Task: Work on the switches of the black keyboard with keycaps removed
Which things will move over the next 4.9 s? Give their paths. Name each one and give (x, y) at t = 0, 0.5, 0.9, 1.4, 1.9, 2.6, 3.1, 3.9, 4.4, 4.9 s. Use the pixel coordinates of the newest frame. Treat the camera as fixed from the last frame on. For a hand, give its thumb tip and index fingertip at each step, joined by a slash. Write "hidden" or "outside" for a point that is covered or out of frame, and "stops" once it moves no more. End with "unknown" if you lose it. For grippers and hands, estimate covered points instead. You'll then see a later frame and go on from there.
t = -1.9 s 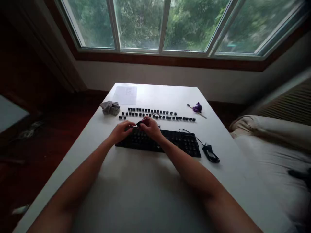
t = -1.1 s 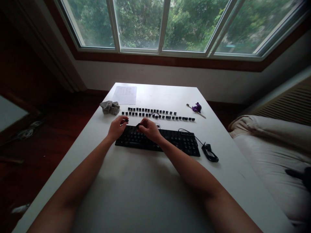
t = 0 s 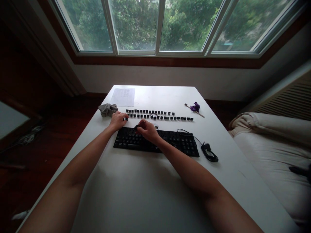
wire keycap puller: (137, 126) (137, 125) (133, 125) (129, 129) (130, 129) (136, 125) (135, 125) (138, 124) stops
black keycap: hidden hidden hidden hidden hidden (132, 132) (131, 130) (125, 123) (130, 119) (129, 119)
left hand: (126, 121)/(128, 118) (126, 120)/(128, 117) (126, 129)/(129, 127) (127, 131)/(128, 132) (127, 131)/(128, 131) (127, 131)/(128, 132) (131, 132)/(133, 129) (127, 126)/(129, 123) (130, 121)/(133, 117) (129, 120)/(132, 118)
right hand: (138, 129)/(139, 128) (138, 126)/(139, 125) (133, 127)/(133, 126) (130, 129)/(130, 128) (132, 132)/(132, 132) (138, 126)/(139, 125) (137, 126)/(138, 126) (141, 124)/(143, 124) stops

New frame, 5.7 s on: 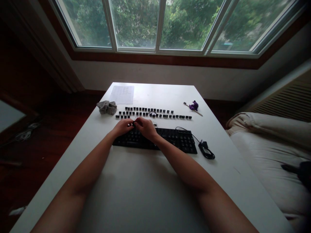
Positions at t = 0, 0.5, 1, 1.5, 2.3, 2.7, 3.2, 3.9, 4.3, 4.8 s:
wire keycap puller: (134, 123) (132, 126) (138, 124) (139, 123) (140, 123) (141, 123) (140, 123) (141, 123) (138, 121) (137, 123)
black keycap: hidden hidden (135, 128) (135, 126) (131, 119) (130, 117) (133, 116) (133, 117) hidden hidden
left hand: (133, 127)/(134, 127) (131, 127)/(133, 127) (134, 126)/(135, 126) (134, 128)/(138, 126) (131, 121)/(134, 119) (130, 118)/(133, 117) (132, 118)/(136, 115) (132, 118)/(135, 116) (130, 122)/(134, 120) (132, 124)/(135, 123)
right hand: (136, 124)/(136, 124) (134, 128)/(132, 127) (140, 124)/(141, 125) (142, 122)/(143, 124) (143, 123)/(144, 124) (143, 123)/(144, 125) (143, 123)/(144, 125) (143, 123)/(143, 125) (141, 122)/(139, 121) (139, 123)/(137, 122)

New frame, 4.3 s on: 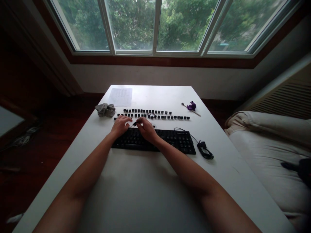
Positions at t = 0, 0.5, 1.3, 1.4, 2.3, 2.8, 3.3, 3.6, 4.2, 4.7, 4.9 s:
wire keycap puller: (135, 123) (135, 125) (139, 128) (140, 125) (141, 122) (143, 121) (143, 121) (144, 121) (143, 122) stops
black keycap: hidden hidden hidden (136, 131) (136, 125) (131, 120) (134, 118) (134, 119) (133, 119) (133, 119) hidden
left hand: (128, 124)/(132, 122) (130, 126)/(133, 125) (130, 126)/(132, 126) (130, 126)/(132, 126) (136, 127)/(140, 125) (131, 122)/(133, 121) (133, 120)/(137, 118) stops
right hand: (138, 124)/(137, 123) (137, 125)/(135, 124) (139, 131)/(141, 130) (141, 127)/(143, 126) (142, 124)/(144, 122) (145, 123)/(147, 121) (146, 123)/(147, 121) (146, 122)/(148, 121) (146, 125)/(147, 123) (145, 124)/(145, 121) (143, 123)/(142, 122)

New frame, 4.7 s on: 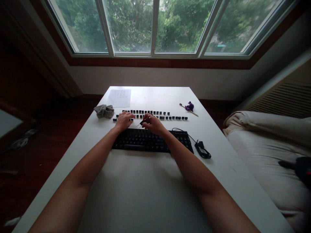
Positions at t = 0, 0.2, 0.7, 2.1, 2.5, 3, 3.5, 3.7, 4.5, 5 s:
wire keycap puller: (141, 123) (140, 124) (134, 127) (141, 123) (142, 121) (140, 135) (144, 132) stops
black keycap: hidden hidden hidden (136, 125) (134, 122) (130, 119) (135, 118) (136, 118) (135, 119) (134, 121)
left hand: (132, 121)/(135, 118) (132, 122)/(135, 119) (132, 126)/(135, 126) (137, 126)/(140, 125) (134, 124)/(136, 121) (130, 122)/(131, 119) (135, 120)/(138, 118) (136, 121)/(138, 119) (135, 121)/(139, 117) (132, 130)/(134, 128)
right hand: (143, 124)/(143, 122) (140, 124)/(140, 123) (136, 131)/(136, 129) (143, 126)/(145, 124) (144, 124)/(141, 121) (145, 153)/(139, 144) (146, 148)/(143, 139) stops

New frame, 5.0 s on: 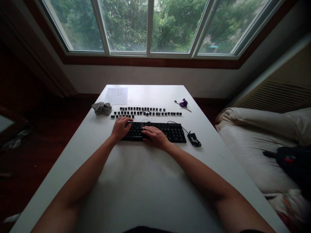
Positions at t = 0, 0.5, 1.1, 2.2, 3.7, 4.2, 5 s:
wire keycap puller: (144, 127) (151, 122) (141, 121) (141, 120) (136, 125) (139, 124) (139, 125)
left hand: (130, 124)/(133, 122) (136, 141)/(136, 131) (134, 141)/(135, 130) (134, 144)/(135, 133) stops
right hand: (145, 139)/(142, 133) (150, 124)/(149, 121) (140, 122)/(139, 120) (140, 123)/(140, 119) (137, 126)/(137, 126) (140, 127)/(140, 126) (140, 127)/(140, 128)

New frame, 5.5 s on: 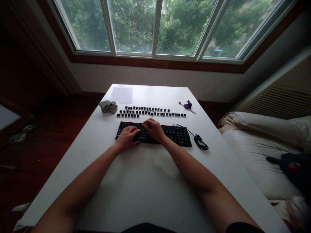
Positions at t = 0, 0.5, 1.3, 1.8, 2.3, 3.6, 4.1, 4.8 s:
wire keycap puller: (144, 125) (146, 125) (145, 125) (143, 127) (146, 125) (146, 147) stops
black keycap: hidden hidden (141, 130) (139, 131) (135, 128) (142, 115) stops
left hand: (140, 142)/(142, 131) (140, 141)/(141, 131) (139, 133)/(140, 127) (138, 133)/(142, 130) (135, 131)/(137, 127) (143, 116)/(144, 115) (141, 117)/(142, 115) (140, 117)/(142, 115)
right hand: (144, 125)/(144, 126) (147, 122)/(147, 125) (147, 123)/(147, 125) (145, 125)/(145, 127) (147, 123)/(148, 125) (149, 140)/(149, 143) stops

